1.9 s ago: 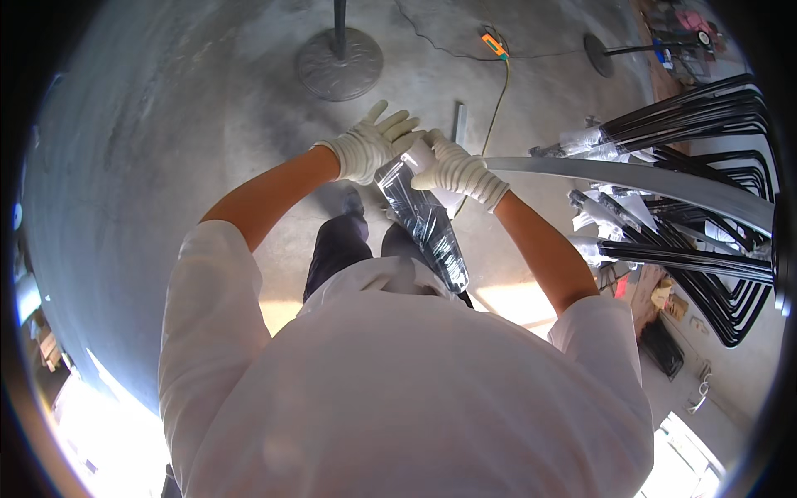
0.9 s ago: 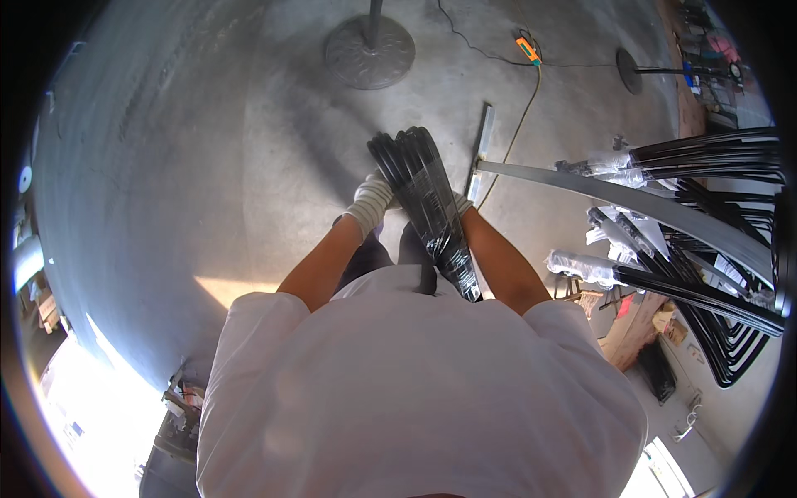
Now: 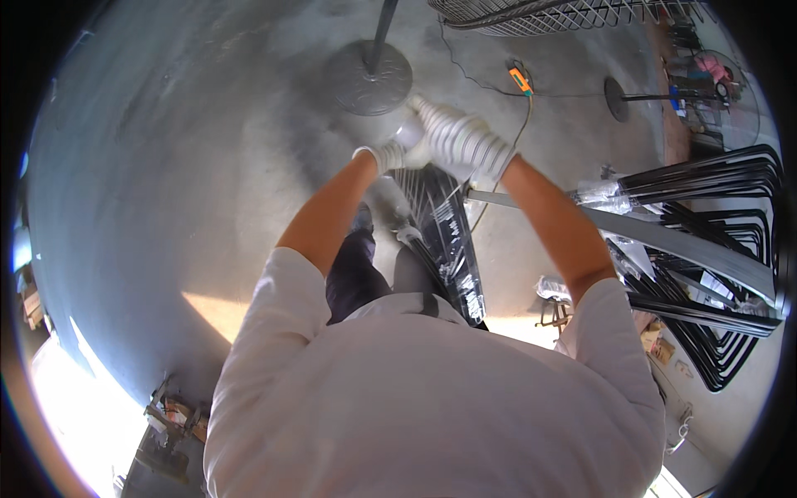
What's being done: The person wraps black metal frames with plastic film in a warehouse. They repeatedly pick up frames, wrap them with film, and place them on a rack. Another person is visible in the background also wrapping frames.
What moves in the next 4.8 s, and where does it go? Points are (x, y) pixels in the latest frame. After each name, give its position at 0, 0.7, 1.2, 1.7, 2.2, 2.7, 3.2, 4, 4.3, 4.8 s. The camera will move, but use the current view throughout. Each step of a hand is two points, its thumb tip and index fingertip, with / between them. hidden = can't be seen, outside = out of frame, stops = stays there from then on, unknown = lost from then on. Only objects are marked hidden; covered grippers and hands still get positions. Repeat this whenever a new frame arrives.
small roll of plastic film: (413, 137) (391, 184) (378, 215) (388, 150) (413, 120) (476, 195) (425, 196) (345, 201) (357, 179) (352, 175)
film-wrapped bundle of black metal frames: (446, 234) (446, 234) (446, 234) (446, 234) (447, 225) (447, 222) (438, 238) (418, 246) (417, 236) (408, 241)
left hand: (416, 155)/(410, 150) (394, 181)/(402, 187) (376, 198)/(387, 207) (365, 134)/(370, 162) (416, 167)/(413, 172) (426, 162)/(431, 167) (395, 207)/(404, 209) (340, 170)/(344, 181) (359, 153)/(356, 164) (345, 139)/(356, 148)
right hand: (402, 171)/(414, 119) (436, 158)/(415, 165) (431, 149)/(437, 160) (359, 124)/(367, 132) (380, 120)/(398, 110) (438, 172)/(451, 187) (397, 197)/(387, 205) (372, 175)/(377, 166) (373, 162)/(370, 168) (337, 165)/(357, 172)

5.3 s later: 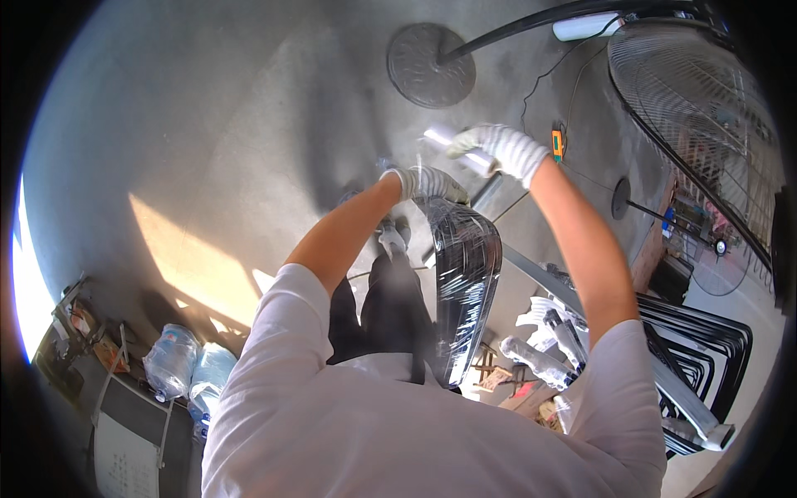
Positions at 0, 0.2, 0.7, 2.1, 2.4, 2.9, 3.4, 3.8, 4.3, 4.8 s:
small roll of plastic film: (461, 152) (488, 192) hidden (443, 62) (322, 135) (405, 187) (432, 286) (439, 406) (417, 459) (368, 477)
film-wrapped bundle of black metal frames: (466, 268) (458, 273) (464, 272) (455, 285) (461, 292) (439, 288) (432, 406) (391, 473) (362, 493) (325, 497)
left hand: (446, 202)/(456, 202) (456, 206)/(457, 207) (419, 248)/(422, 247) (458, 98)/(437, 72) (326, 108)/(336, 104) (422, 157)/(425, 179) (466, 275)/(459, 282) (462, 408)/(449, 406) (429, 463)/(419, 461) (378, 480)/(367, 477)
right hand: (449, 152)/(455, 152) (474, 193)/(477, 198) (459, 247)/(446, 256) (437, 181)/(420, 195) (466, 165)/(451, 167) (435, 353)/(433, 349) (421, 453)/(416, 434) outside/(361, 489) outside outside

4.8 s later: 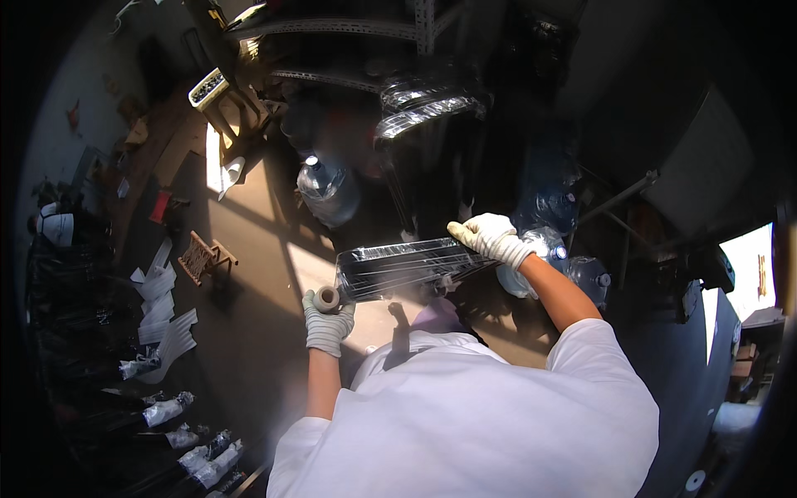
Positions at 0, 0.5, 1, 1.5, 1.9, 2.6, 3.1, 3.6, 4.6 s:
small roll of plastic film: (326, 299) (357, 250) (342, 200) (368, 253) (352, 314) outside outside outside hidden
film-wrapped bundle of black metal frames: (408, 266) (430, 210) (416, 163) (411, 144) stops
left hand: (307, 290)/(326, 290) (349, 241)/(357, 236) (349, 194)/(351, 197) (371, 239)/(373, 240) (357, 306)/(352, 300) outside outside outside outside
right hand: (451, 226)/(468, 242) (464, 167)/(472, 181) (444, 127)/(452, 141) (436, 188)/(434, 184) (366, 301)/(366, 305) outside outside outside unknown

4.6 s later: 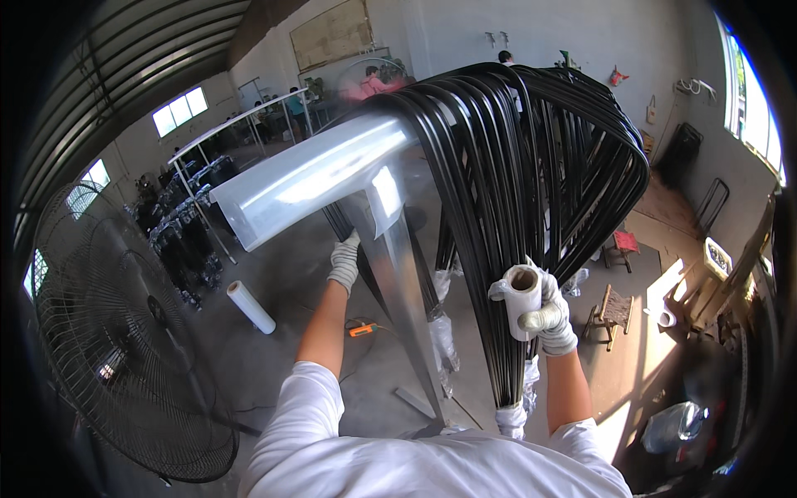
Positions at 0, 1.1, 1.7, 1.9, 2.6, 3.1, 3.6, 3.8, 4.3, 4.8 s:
small roll of plastic film: (523, 301) (583, 371) (564, 432) (530, 450) (464, 443) (481, 433) (486, 411) (491, 415) (489, 417) (480, 423)
bundle of black U-shaped metal frames: (455, 137) (266, 121) (425, 405) (424, 446) (413, 433) (425, 422) (434, 407) (437, 404) (426, 396) (426, 396)
left hand: (342, 232)/(350, 231) (232, 307)/(244, 326) (339, 418)/(333, 422) (346, 437)/(338, 433) (348, 413)/(346, 411) (368, 396)/(373, 394) (378, 393)/(373, 388) (408, 417)/(402, 408) (475, 422)/(459, 404) (462, 416)/(461, 413)
right hand: (525, 328)/(505, 285) (617, 399)/(552, 306) (585, 435)/(547, 408) (541, 456)/(512, 434) (460, 440)/(455, 436) (476, 430)/(471, 428) (478, 410)/(480, 405) (488, 416)/(478, 405) (496, 415)/(470, 405) (487, 414)/(463, 411)

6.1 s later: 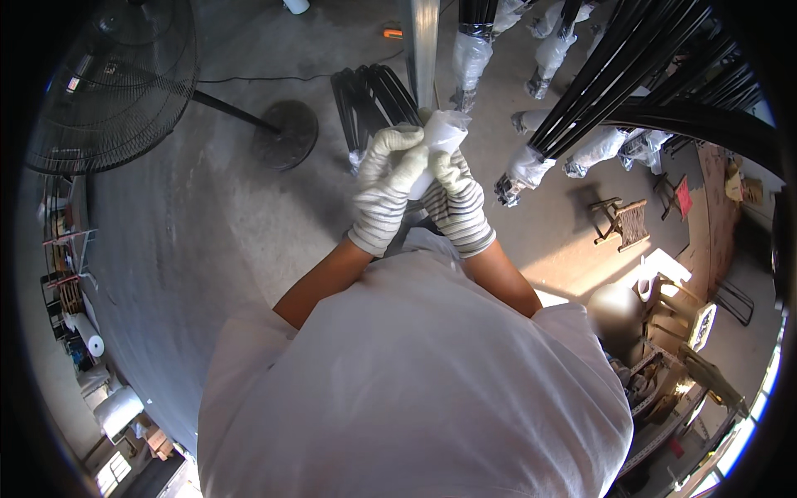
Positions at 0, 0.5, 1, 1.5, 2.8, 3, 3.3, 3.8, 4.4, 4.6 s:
small roll of plastic film: (433, 152) (426, 164) (432, 166) (420, 163) (413, 139) (419, 138) (434, 120) (436, 158) (468, 229) (473, 221)
left hand: (422, 153)/(417, 140) (406, 135)/(405, 136) (416, 165)/(416, 159) (402, 137)/(399, 137) (381, 120)/(389, 126) (384, 120)/(395, 125) (397, 131)/(403, 134) (411, 139)/(411, 137) (405, 212)/(401, 212) (391, 217)/(387, 214)
right hand: (447, 154)/(426, 122) (432, 147)/(422, 134) (436, 146)/(428, 140) (434, 130)/(426, 127) (421, 92)/(407, 90) (426, 92)/(414, 90) (408, 109)/(427, 97) (440, 134)/(432, 128) (465, 236)/(460, 210) (471, 220)/(462, 198)

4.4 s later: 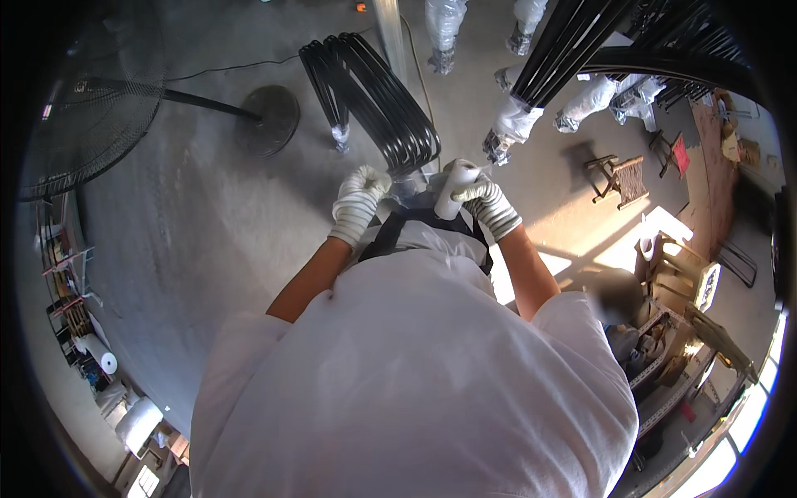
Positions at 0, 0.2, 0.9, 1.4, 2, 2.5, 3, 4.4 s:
small roll of plastic film: (456, 189) (462, 181) hidden hidden hidden (373, 167) (401, 168) hidden
bundle of black U-shaped metal frames: (372, 102) (372, 102) (372, 102) (372, 102) (364, 86) (364, 88) (375, 91) (338, 101)
left hand: (388, 179)/(384, 179) (375, 186)/(371, 183) (381, 143)/(388, 137) (389, 128)/(405, 126) (390, 127)/(406, 122) (376, 178)/(385, 160) (412, 196)/(418, 177) (351, 148)/(353, 137)
right hand: (453, 197)/(446, 170) (459, 180)/(448, 159) (409, 138)/(406, 123) (408, 127)/(418, 125) (384, 153)/(434, 114) (392, 153)/(426, 115) (394, 186)/(417, 154) (381, 123)/(375, 128)

